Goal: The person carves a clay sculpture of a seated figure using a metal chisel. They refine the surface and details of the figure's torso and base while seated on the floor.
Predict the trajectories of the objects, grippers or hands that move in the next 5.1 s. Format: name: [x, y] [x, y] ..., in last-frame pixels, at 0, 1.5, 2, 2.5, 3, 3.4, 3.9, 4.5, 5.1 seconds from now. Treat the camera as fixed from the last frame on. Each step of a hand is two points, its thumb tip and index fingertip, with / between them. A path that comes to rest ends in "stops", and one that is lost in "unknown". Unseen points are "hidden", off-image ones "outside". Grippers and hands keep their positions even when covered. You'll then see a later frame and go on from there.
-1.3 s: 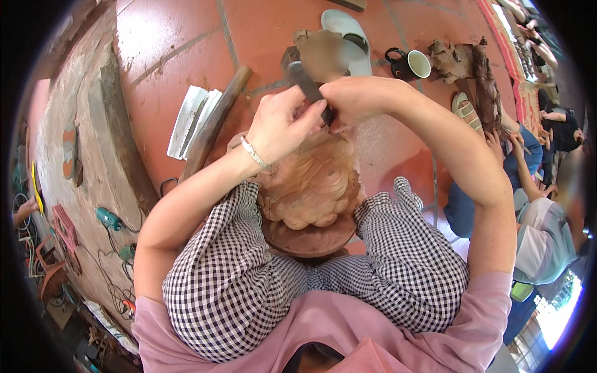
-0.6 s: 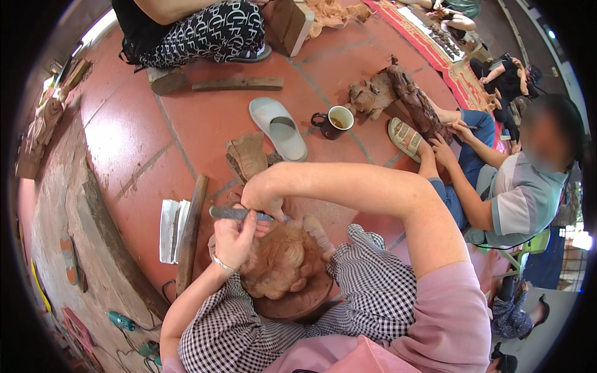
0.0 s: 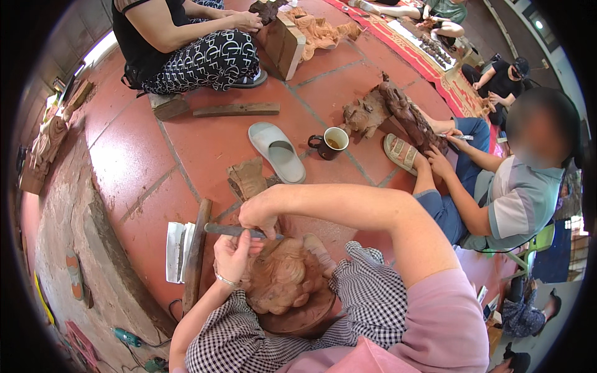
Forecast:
flat dark metal chisel: [239, 231] [251, 245] [247, 240] [317, 194] [324, 215] [325, 212] [324, 197] [324, 189] [322, 194]
left hand: [247, 231]/[251, 232] [261, 240]/[265, 243] [259, 239]/[261, 241] [289, 274]/[283, 258] [308, 301]/[313, 293] stops
right hand: [279, 237]/[265, 234] [285, 233]/[273, 236] [284, 232]/[274, 231] [292, 222]/[292, 217] [296, 230]/[298, 225] [298, 228]/[299, 222] [297, 219]/[300, 213] [296, 217]/[300, 211] [294, 221]/[299, 217]

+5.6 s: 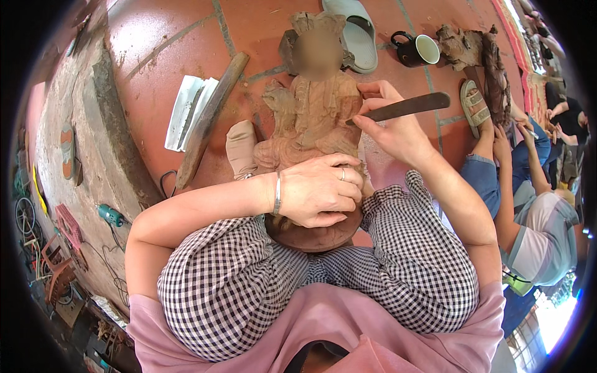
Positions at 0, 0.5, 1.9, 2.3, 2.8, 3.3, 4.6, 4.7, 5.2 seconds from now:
flat dark metal chisel: [401, 108] [410, 103] [301, 95] [294, 91] [292, 91] [294, 97] [414, 119] [407, 126] [384, 119]
brown seated figure sculpture: [313, 136] [314, 137] [310, 150] [309, 148] [309, 146] [306, 145] [305, 140] stops
left hand: [339, 217]/[347, 210] [339, 217]/[348, 210] [319, 217]/[330, 213] [320, 216]/[331, 213] [320, 218]/[333, 216] [322, 219]/[333, 216] [325, 217]/[334, 215] unknown
right hand: [361, 116]/[367, 113] [362, 118]/[370, 119] [345, 132]/[330, 116] [334, 128]/[325, 113] [338, 129]/[332, 117] [336, 128]/[339, 113] [365, 123]/[368, 116] [358, 129]/[362, 122] [351, 127]/[358, 123]

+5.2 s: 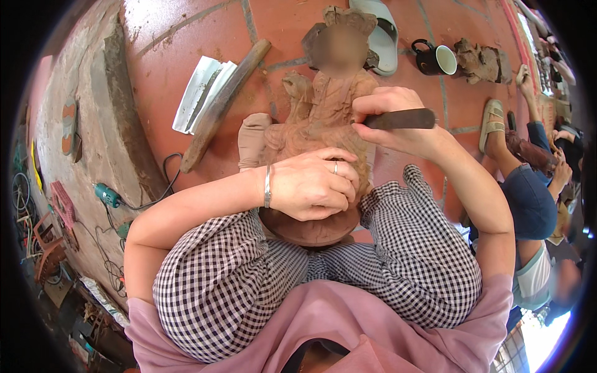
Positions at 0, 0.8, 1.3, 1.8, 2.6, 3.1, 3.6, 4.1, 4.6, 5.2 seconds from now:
flat dark metal chisel: [397, 119] [409, 117] [436, 117] [424, 121] [431, 124] [431, 120] [423, 126] [429, 122] [422, 120] [427, 113]
right hand: [365, 124]/[372, 120] [368, 123]/[377, 119] [386, 121]/[397, 120] [377, 123]/[379, 123] [380, 116]/[380, 119] [384, 116]/[383, 120] [376, 123]/[379, 127] stops

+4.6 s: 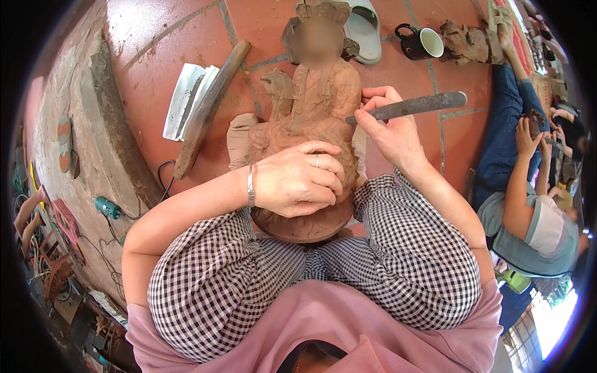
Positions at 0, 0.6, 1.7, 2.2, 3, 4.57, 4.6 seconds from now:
flat dark metal chisel: [410, 106] [415, 99] [396, 127] [412, 111] [392, 119] [419, 93] [420, 98]
left hand: [319, 205]/[327, 201] [320, 205]/[327, 203] [320, 204]/[329, 202] [322, 205]/[330, 203] [325, 204]/[332, 201] [352, 198]/[355, 192] [352, 198]/[356, 192]
right hand: [361, 114]/[367, 118] [363, 112]/[368, 115] [350, 113]/[355, 106] [360, 105]/[364, 99] [346, 107]/[351, 101] [366, 97]/[368, 94] [367, 97]/[370, 94]

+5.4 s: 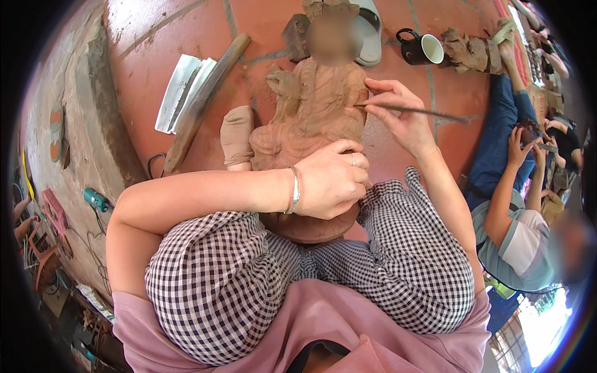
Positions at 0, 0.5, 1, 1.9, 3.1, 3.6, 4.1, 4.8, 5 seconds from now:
flat dark metal chisel: [413, 110] [419, 84] [397, 131] [407, 105] [410, 89] [415, 93] [420, 103] [420, 94] [407, 103]
right hand: [371, 105]/[369, 97] [387, 101]/[388, 92] [395, 133]/[376, 102] [367, 105]/[365, 101] [369, 101]/[370, 97] [391, 97]/[382, 94] [389, 110]/[381, 95] [369, 104]/[375, 98] [363, 108]/[369, 99]

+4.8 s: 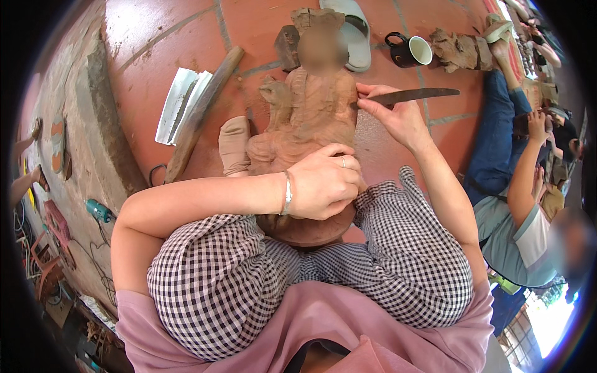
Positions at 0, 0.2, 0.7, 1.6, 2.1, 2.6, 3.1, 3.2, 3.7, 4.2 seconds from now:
flat dark metal chisel: [408, 95] [395, 105] [414, 101] hidden hidden hidden hidden hidden hidden hidden
pointed grey metal blade: [182, 109] [182, 109] [182, 109] [182, 109] [179, 100] [181, 96] [232, 37] [321, 68] [440, 169] [449, 128]
brown seated figure sculpture: [308, 129] [308, 129] [304, 130] [298, 131] [300, 131] [306, 124] [320, 132] stops
left hand: [348, 200]/[349, 197] [347, 199]/[348, 196] [349, 199]/[350, 194] [184, 102]/[184, 104] [193, 100]/[191, 100] [189, 102]/[183, 104] [235, 51]/[231, 51] [290, 76]/[284, 75] [331, 100]/[333, 109] [330, 111]/[332, 112]
right hand: [358, 108]/[364, 103] [353, 113]/[359, 104] [363, 103]/[366, 104] [326, 143]/[325, 142] [326, 142]/[326, 142] [321, 145]/[320, 141] [340, 122]/[336, 95] [347, 114]/[349, 78] [356, 125]/[358, 112] [360, 118]/[347, 110]

